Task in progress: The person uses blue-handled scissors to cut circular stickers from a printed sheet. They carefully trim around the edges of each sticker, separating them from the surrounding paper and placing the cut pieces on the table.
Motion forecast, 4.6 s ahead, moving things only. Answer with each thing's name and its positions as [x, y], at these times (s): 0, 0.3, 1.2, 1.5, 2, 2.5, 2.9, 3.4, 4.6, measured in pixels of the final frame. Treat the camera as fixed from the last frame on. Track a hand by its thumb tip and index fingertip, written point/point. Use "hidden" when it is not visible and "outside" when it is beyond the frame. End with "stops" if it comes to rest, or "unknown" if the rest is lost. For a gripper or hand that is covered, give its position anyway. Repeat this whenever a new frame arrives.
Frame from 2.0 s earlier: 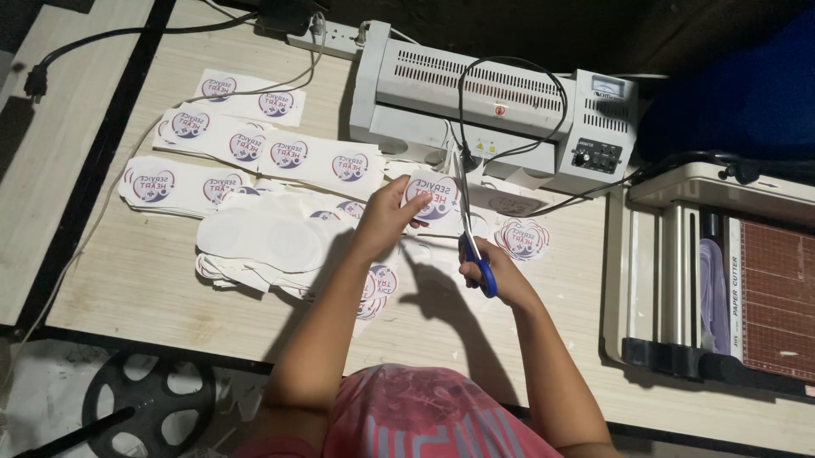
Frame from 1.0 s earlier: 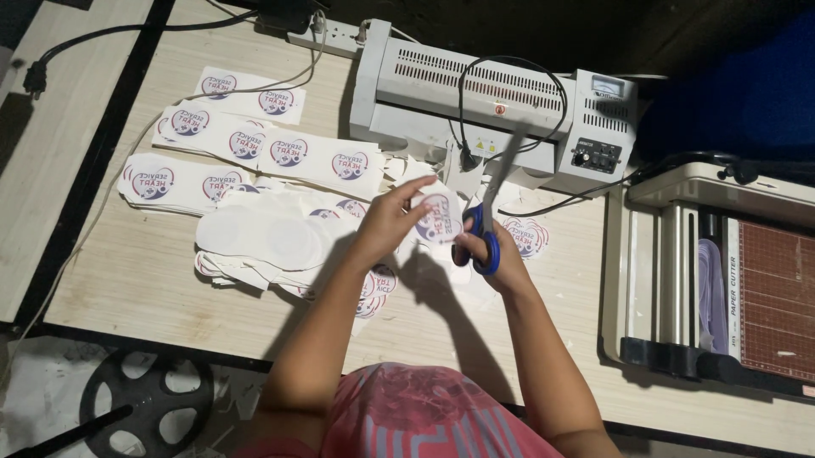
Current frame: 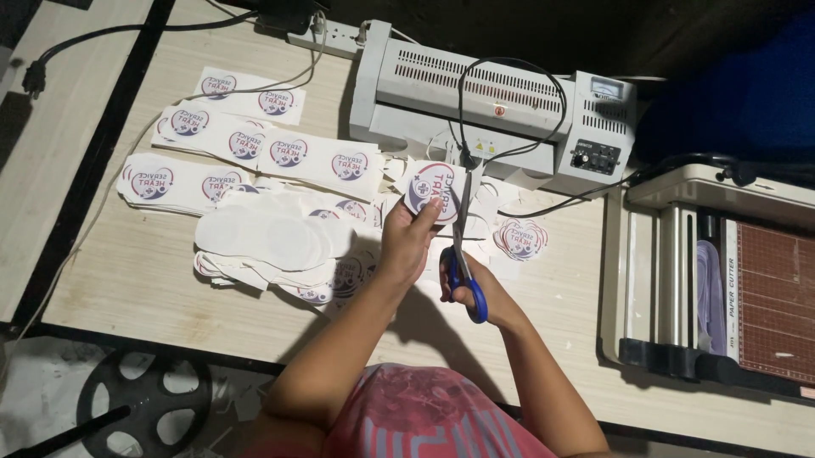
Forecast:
blue-handled scissors: [460, 248] [458, 247] [461, 245] [462, 242] [462, 242] [465, 236] [469, 236] stops
left hand: [438, 202]/[441, 189] [436, 200]/[439, 187] [435, 202]/[441, 191] [443, 206]/[447, 197] [447, 210]/[450, 197] [442, 207]/[444, 197] [446, 210]/[448, 207] [438, 203]/[440, 207] [423, 193]/[426, 207]
right hand: [461, 297]/[441, 271] [462, 294]/[444, 272] [458, 292]/[452, 273] [465, 287]/[448, 272] [470, 280]/[443, 269] [457, 278]/[452, 266] [471, 279]/[454, 263] [467, 275]/[460, 264] [468, 279]/[466, 269]

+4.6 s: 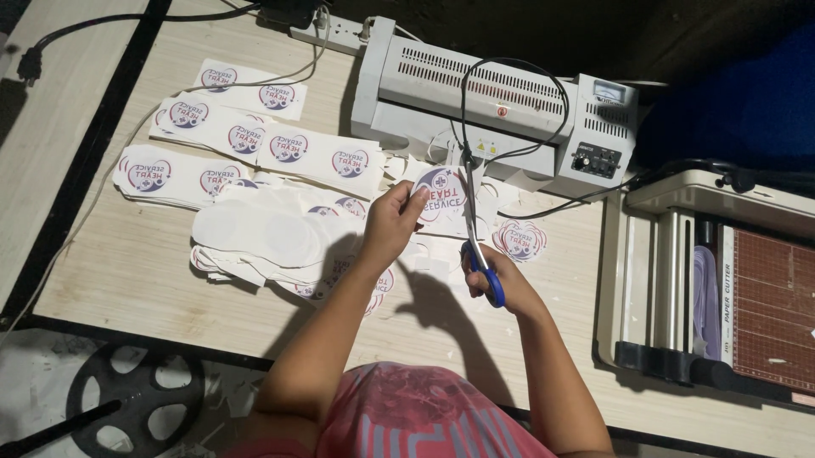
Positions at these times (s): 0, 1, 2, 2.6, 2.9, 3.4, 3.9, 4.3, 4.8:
blue-handled scissors: [474, 238] [474, 244] [468, 242] [473, 245] [473, 243] [476, 245] [474, 242] [469, 241] [510, 248]
round heart logo sticker: [438, 196] [436, 207] [426, 192] [438, 199] [439, 199] [443, 201] [437, 200] [431, 199] [463, 240]
left hand: [426, 192]/[428, 205] [426, 198]/[427, 198] [430, 197]/[436, 196] [442, 207]/[443, 207] [442, 206]/[444, 205] [441, 206]/[443, 212] [432, 203]/[416, 219] [422, 198]/[416, 213] [453, 230]/[465, 224]
right hand: [468, 278]/[466, 269] [479, 290]/[472, 276] [462, 286]/[466, 275] [481, 288]/[465, 273] [470, 283]/[466, 272] [482, 289]/[468, 273] [472, 286]/[470, 271] [474, 284]/[469, 276] [487, 263]/[491, 252]

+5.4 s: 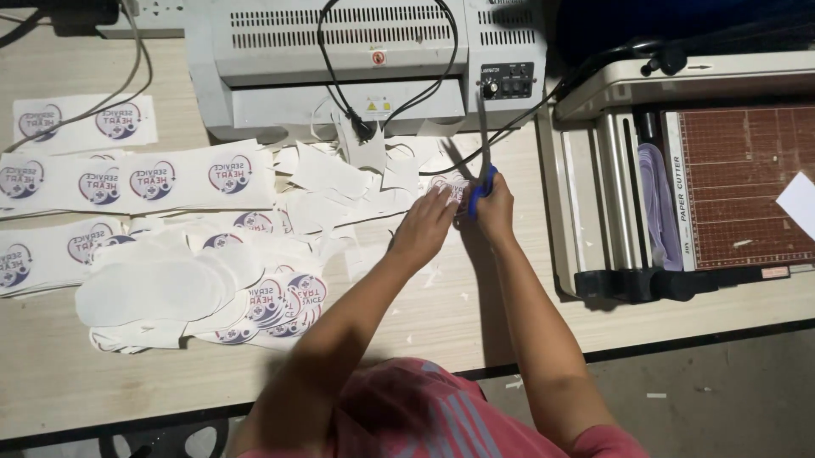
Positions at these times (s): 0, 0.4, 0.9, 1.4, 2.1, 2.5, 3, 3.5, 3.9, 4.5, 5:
blue-handled scissors: [484, 163] [474, 163] [474, 180] [354, 209] [379, 194] [379, 174] [361, 172] [380, 206] [334, 270] [337, 256] [341, 258]
heart logo sticker on white paper: hidden hidden hidden hidden [282, 176] [310, 185] [322, 232] [265, 201] [263, 204] [278, 212] [277, 202]
left hand: [445, 220]/[452, 201] [451, 224]/[452, 201] [389, 224]/[384, 210] [347, 228]/[336, 202] [268, 186]/[265, 181] [278, 200]/[277, 201] [315, 222]/[308, 202] [261, 218]/[268, 201] [262, 226]/[263, 202] [283, 240]/[295, 217] [276, 232]/[285, 213]
right hand: [468, 186]/[479, 184] [478, 196]/[483, 183] [472, 201]/[482, 186] [368, 232]/[368, 217] [355, 215]/[363, 205] [345, 201]/[361, 193] [351, 206]/[358, 191] [364, 241]/[368, 220] [333, 326]/[322, 279] [333, 313]/[322, 253] [329, 304]/[337, 279]

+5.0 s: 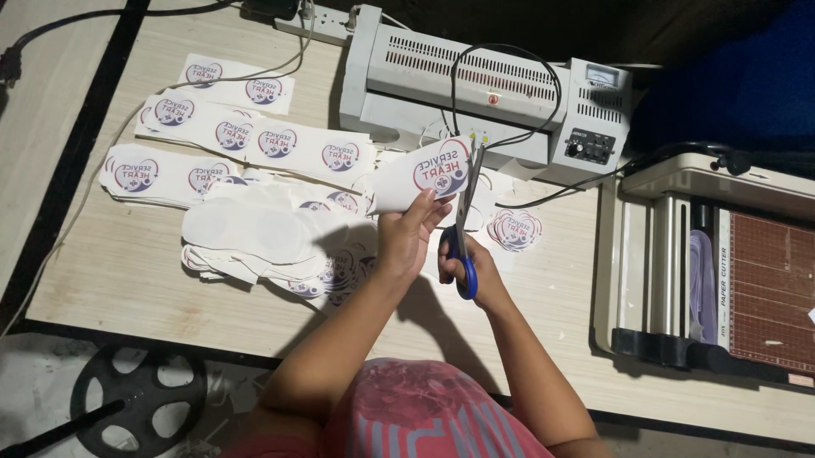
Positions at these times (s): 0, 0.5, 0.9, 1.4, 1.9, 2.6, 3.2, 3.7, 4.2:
blue-handled scissors: [462, 232] [464, 232] [466, 229] [469, 232] [466, 236] [461, 242] [462, 241] [456, 247] [451, 255]
heart logo sticker on white paper: [434, 172] [435, 181] [436, 182] [437, 185] [425, 181] [423, 185] [424, 186] [417, 191] [420, 201]
left hand: [427, 193]/[432, 184] [426, 197]/[433, 192] [425, 198]/[432, 192] [424, 197]/[433, 199] [410, 190]/[411, 185] [404, 182]/[401, 191] [406, 182]/[405, 193] [397, 178]/[397, 168] [404, 185]/[403, 173]
right hand: [448, 264]/[445, 252] [461, 271]/[446, 253] [452, 265]/[450, 254] [464, 271]/[454, 255] [456, 272]/[457, 262] [470, 285]/[449, 267] [467, 283]/[451, 266] [456, 292]/[453, 272] [459, 301]/[449, 282]

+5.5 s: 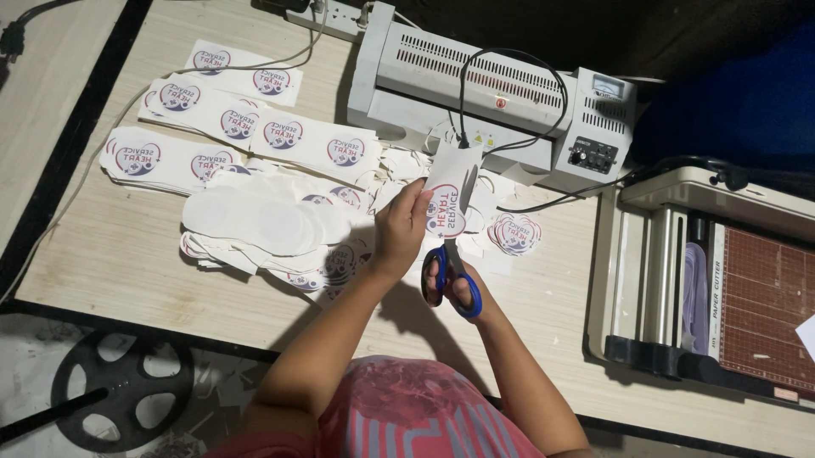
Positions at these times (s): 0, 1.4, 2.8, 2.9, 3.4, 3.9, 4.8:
blue-handled scissors: [451, 248] [475, 254] [464, 241] stops
heart logo sticker on white paper: [444, 207] [427, 234] [434, 199] [433, 199] [435, 195] [433, 197] [435, 205]
left hand: [427, 193]/[423, 183] [434, 204]/[441, 172] [446, 200]/[445, 202] [445, 200]/[442, 202] [443, 198]/[442, 200] [441, 200]/[437, 206] [441, 210]/[437, 212]
right hand: [469, 285]/[432, 272] [481, 300]/[475, 276] [466, 278]/[453, 263] [467, 279]/[456, 265] [464, 282]/[460, 269] [463, 281]/[460, 270] [472, 287]/[455, 269]

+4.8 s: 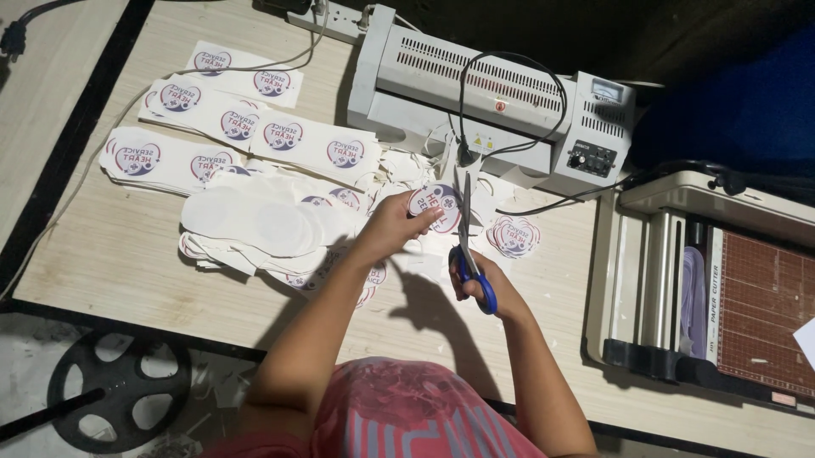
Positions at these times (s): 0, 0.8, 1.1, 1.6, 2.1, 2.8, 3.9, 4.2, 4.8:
blue-handled scissors: [466, 248] [462, 247] [460, 246] [459, 247] [464, 248] [462, 251] [493, 240] [522, 242] [564, 205]
heart logo sticker on white paper: [434, 207] [439, 206] [436, 205] [436, 205] [433, 205] [432, 212] [452, 230] [488, 254] [518, 224]
left hand: [441, 212]/[436, 215] [435, 202]/[434, 207] [433, 202]/[434, 205] [432, 200]/[422, 213] [431, 200]/[413, 217] [433, 207]/[416, 221] [438, 225]/[438, 223] [486, 243]/[490, 233] [521, 262]/[527, 238]
right hand: [471, 290]/[454, 272] [463, 288]/[447, 270] [457, 284]/[448, 271] [459, 289]/[449, 274] [461, 290]/[456, 274] [463, 292]/[456, 278] [465, 260]/[469, 251] [495, 252]/[507, 251] [548, 226]/[560, 221]

